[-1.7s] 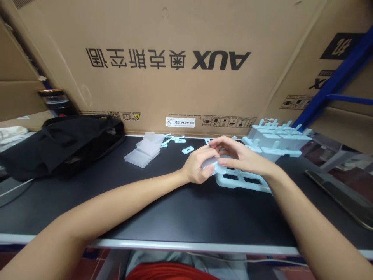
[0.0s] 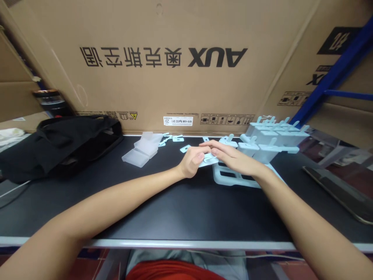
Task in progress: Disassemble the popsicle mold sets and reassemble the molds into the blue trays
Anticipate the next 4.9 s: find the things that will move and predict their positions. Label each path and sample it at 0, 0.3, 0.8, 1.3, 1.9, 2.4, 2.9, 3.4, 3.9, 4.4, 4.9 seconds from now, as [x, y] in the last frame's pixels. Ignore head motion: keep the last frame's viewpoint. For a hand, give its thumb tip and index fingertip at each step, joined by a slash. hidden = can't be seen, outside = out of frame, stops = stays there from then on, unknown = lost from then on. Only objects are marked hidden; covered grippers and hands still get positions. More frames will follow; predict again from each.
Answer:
assembled popsicle mold with blue lid and stick: [207, 159] [207, 159] [207, 159] [204, 156] [205, 157] [211, 157] [230, 154] [230, 155] [229, 155] [230, 155] [235, 154]
left hand: [206, 153]/[212, 162] [207, 156]/[212, 162] [207, 157]/[211, 163] [204, 140]/[214, 158] [203, 141]/[211, 162] [207, 141]/[218, 156] [214, 154]/[213, 159] [218, 164]/[216, 164] [218, 165]/[216, 164] [218, 164]/[217, 164] [159, 146]/[147, 134]
right hand: [209, 151]/[200, 148] [209, 152]/[199, 149] [208, 150]/[201, 153] [212, 149]/[208, 148] [210, 151]/[213, 154] [214, 157]/[212, 148] [232, 153]/[237, 147] [233, 150]/[239, 150] [233, 153]/[240, 154] [233, 153]/[241, 153] [206, 152]/[207, 151]

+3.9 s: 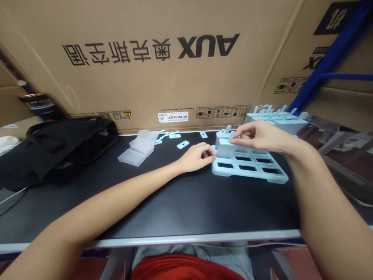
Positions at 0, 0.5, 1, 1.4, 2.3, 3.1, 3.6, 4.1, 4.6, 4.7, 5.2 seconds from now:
assembled popsicle mold with blue lid and stick: [226, 148] [226, 148] [232, 145] [238, 143] stops
clear plastic mold cup: [142, 145] [142, 145] [147, 145] [159, 154] [168, 166] [174, 162] [170, 169] [164, 163] [162, 166] [162, 166] [164, 173]
blue slotted mold lid: [203, 135] [203, 135] [203, 135] [203, 135] [203, 135] [201, 134] [195, 146] [183, 147] [169, 165] [169, 165] [169, 174]
blue slotted mold lid: [182, 145] [182, 145] [182, 145] [182, 144] [171, 141] stops
left hand: [216, 158]/[214, 158] [216, 158]/[215, 158] [155, 143]/[143, 132] [169, 162]/[170, 149] [177, 173]/[179, 163] [175, 167]/[182, 163] [176, 178]/[179, 162] [167, 171]/[176, 164] [178, 182]/[177, 152] [177, 185]/[179, 155] [174, 183]/[179, 173]
right hand: [229, 145]/[237, 146] [230, 145]/[238, 145] [201, 146]/[203, 145] [183, 162]/[182, 146] [198, 163]/[194, 156] [201, 148]/[202, 142] [197, 149]/[197, 146] [189, 147]/[188, 145] [174, 161]/[174, 158] [175, 163]/[175, 157] [180, 144]/[178, 146]

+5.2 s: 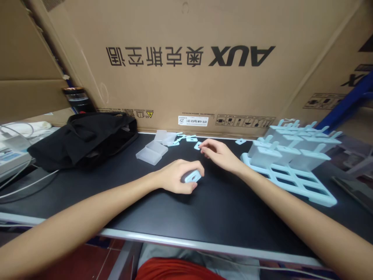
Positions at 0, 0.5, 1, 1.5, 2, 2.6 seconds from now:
clear plastic mold cup: [188, 176] [188, 185] [183, 172] stops
blue slotted mold lid: [193, 177] [191, 186] [187, 171] [188, 168] stops
blue popsicle stick: [182, 138] [177, 136] [181, 135] [215, 159] [210, 160] [198, 164]
left hand: [195, 187]/[200, 178] [193, 194]/[201, 186] [192, 179]/[198, 175] [194, 178]/[198, 172] [188, 179]/[198, 173] [188, 178]/[195, 172]
right hand: [201, 149]/[198, 150] [183, 142]/[179, 142] [190, 138]/[191, 140] [220, 159]/[216, 162] [216, 160]/[212, 163] [207, 167]/[202, 169]

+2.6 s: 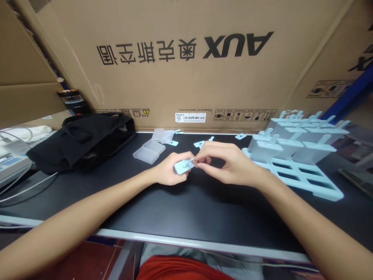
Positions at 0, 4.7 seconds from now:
clear plastic mold cup: [180, 169] [292, 158]
blue slotted mold lid: [184, 166] [298, 150]
left hand: [185, 176]/[193, 169] [193, 181]/[195, 177]

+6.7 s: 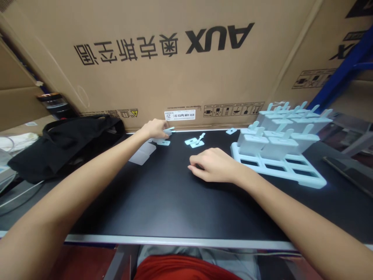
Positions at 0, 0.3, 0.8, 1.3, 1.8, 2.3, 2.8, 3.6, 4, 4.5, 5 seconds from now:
clear plastic mold cup: [164, 135] [173, 141] [175, 147] [182, 167] [175, 163] [177, 163] [179, 165] [176, 160] [175, 162] [175, 163] [177, 166]
blue slotted mold lid: [197, 144] [197, 144] [196, 144] [194, 145] [194, 145] [200, 149] [206, 148] [183, 158] [181, 160] [181, 161] [182, 165]
left hand: [168, 137]/[166, 128] [180, 138]/[178, 130] [181, 148]/[183, 138] [183, 175]/[194, 164] [177, 168]/[182, 160] [180, 168]/[185, 162] [187, 177]/[187, 164] [189, 170]/[186, 150] [187, 169]/[188, 154] [186, 169]/[185, 155] [184, 173]/[189, 162]
right hand: [192, 166]/[199, 170] [196, 155]/[195, 150] [199, 152]/[198, 147] [193, 156]/[194, 154] [208, 146]/[208, 145] [208, 149]/[204, 149] [209, 150]/[207, 145] [183, 156]/[190, 168] [184, 158]/[191, 166] [191, 154]/[192, 157] [193, 158]/[195, 158]

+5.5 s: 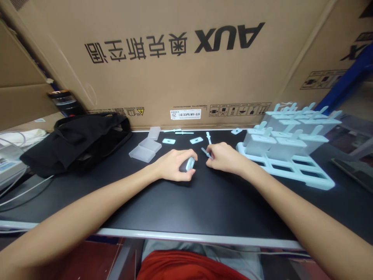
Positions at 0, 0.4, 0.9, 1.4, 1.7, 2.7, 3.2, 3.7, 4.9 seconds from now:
clear plastic mold cup: [185, 165] [184, 162] [182, 158] [183, 163] [183, 166] [263, 158] [316, 153] [321, 153] [321, 153]
blue slotted mold lid: [190, 163] [189, 160] [187, 158] [189, 161] [189, 165] [270, 153] [325, 144] [329, 145] [329, 145]
blue popsicle stick: [207, 154] [209, 143] [208, 153] [198, 159] [196, 163] [287, 145] [334, 136] stops
clear plastic mold cup: [150, 145] [150, 145] [150, 145] [150, 145] [150, 145] [150, 145] [150, 145] [150, 145] [214, 180]
blue slotted mold lid: [196, 140] [196, 140] [196, 140] [196, 140] [196, 140] [196, 140] [196, 140] [196, 140] [220, 131]
left hand: [192, 171]/[196, 162] [193, 169]/[194, 157] [192, 167]/[190, 153] [195, 177]/[192, 155] [192, 177]/[190, 159] [244, 171]/[251, 166] [243, 172]/[252, 166] [225, 163]/[231, 157] [217, 196]/[212, 170]
right hand: [210, 161]/[208, 158] [209, 150]/[212, 145] [205, 158]/[211, 154] [200, 165]/[198, 161] [198, 163]/[194, 165] unknown

